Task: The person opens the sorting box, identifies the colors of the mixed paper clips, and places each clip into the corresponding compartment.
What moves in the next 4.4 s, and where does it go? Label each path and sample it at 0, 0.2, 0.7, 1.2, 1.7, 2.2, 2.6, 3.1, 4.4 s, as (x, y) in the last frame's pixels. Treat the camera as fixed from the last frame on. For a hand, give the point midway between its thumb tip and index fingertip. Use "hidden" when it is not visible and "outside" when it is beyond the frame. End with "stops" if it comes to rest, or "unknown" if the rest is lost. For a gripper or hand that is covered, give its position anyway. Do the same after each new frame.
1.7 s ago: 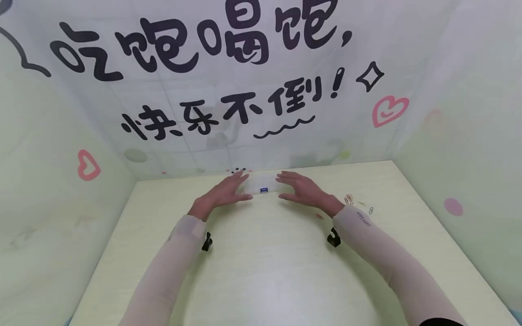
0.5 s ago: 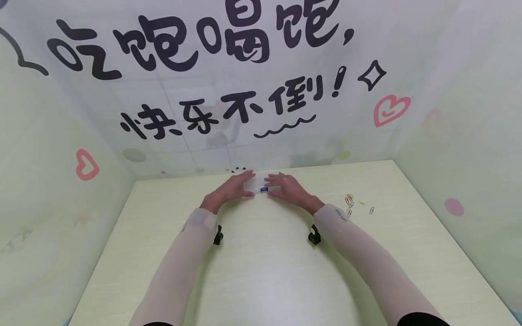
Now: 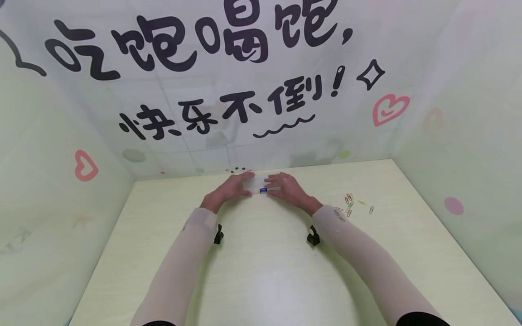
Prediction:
right hand: (259, 190) (259, 190) (259, 190) (258, 189) (258, 190) (259, 197) (261, 190) (270, 182) (272, 185)

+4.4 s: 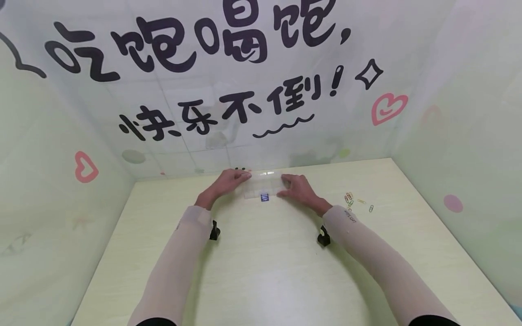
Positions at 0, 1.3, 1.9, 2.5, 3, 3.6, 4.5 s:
left hand: (243, 174) (235, 173) (236, 172) (239, 172) (241, 179) (241, 183) (242, 185)
right hand: (272, 185) (272, 186) (272, 186) (272, 187) (272, 186) (272, 187) (283, 188)

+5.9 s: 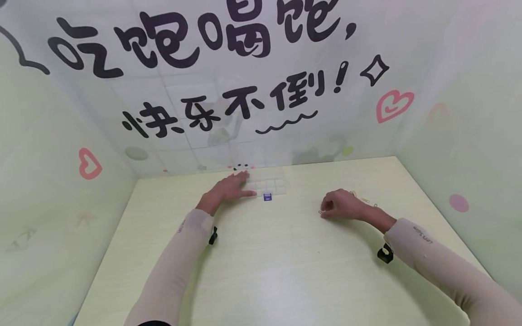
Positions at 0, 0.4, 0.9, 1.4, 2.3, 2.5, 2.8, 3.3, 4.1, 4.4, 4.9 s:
pink paper clip: (321, 213) (320, 214) (320, 215) (312, 205) (291, 181) (287, 179) (283, 178) (280, 180) stops
right hand: (315, 213) (314, 214) (314, 214) (307, 204) (286, 182) (282, 179) (277, 178) (274, 179) (294, 184) (303, 187) (318, 196)

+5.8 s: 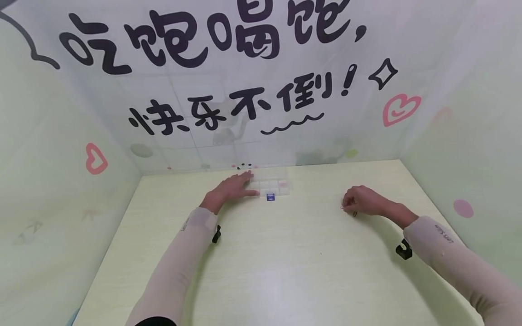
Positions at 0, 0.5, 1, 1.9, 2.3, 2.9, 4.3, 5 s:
pink paper clip: (344, 208) (343, 210) (343, 211) (323, 200) (310, 193) (295, 182) (283, 181) (283, 181)
right hand: (336, 208) (335, 210) (335, 210) (318, 200) (303, 193) (288, 182) (292, 182) (322, 194)

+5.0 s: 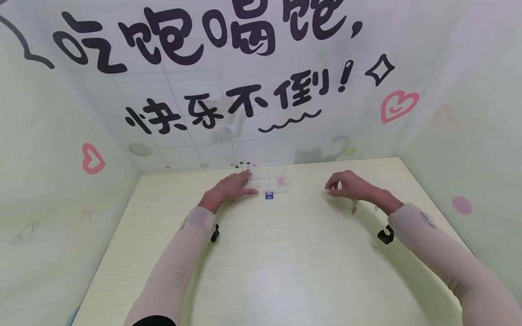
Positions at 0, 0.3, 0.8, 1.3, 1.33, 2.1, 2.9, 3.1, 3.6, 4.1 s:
red paper clip: hidden hidden hidden (350, 196) (350, 196) (348, 197) (329, 191) (322, 188) (303, 184) (291, 181)
right hand: (320, 191) (333, 191) (341, 193) (342, 196) (342, 196) (342, 197) (324, 191) (317, 189) (298, 184) (287, 181)

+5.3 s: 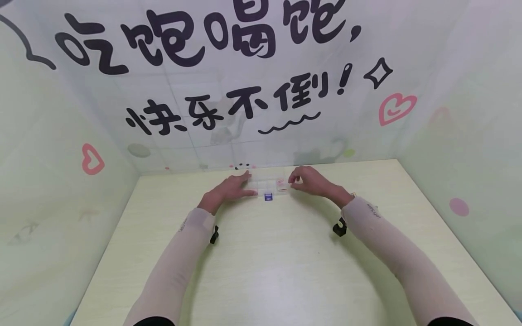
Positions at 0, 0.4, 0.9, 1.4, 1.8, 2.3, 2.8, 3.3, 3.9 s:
red paper clip: hidden hidden (354, 196) (354, 196) (354, 196) (354, 196) (351, 195) (348, 195) (337, 191)
right hand: (283, 185) (297, 184) (316, 184) (333, 187) (341, 192) (343, 194) (342, 196) (340, 196) (331, 191)

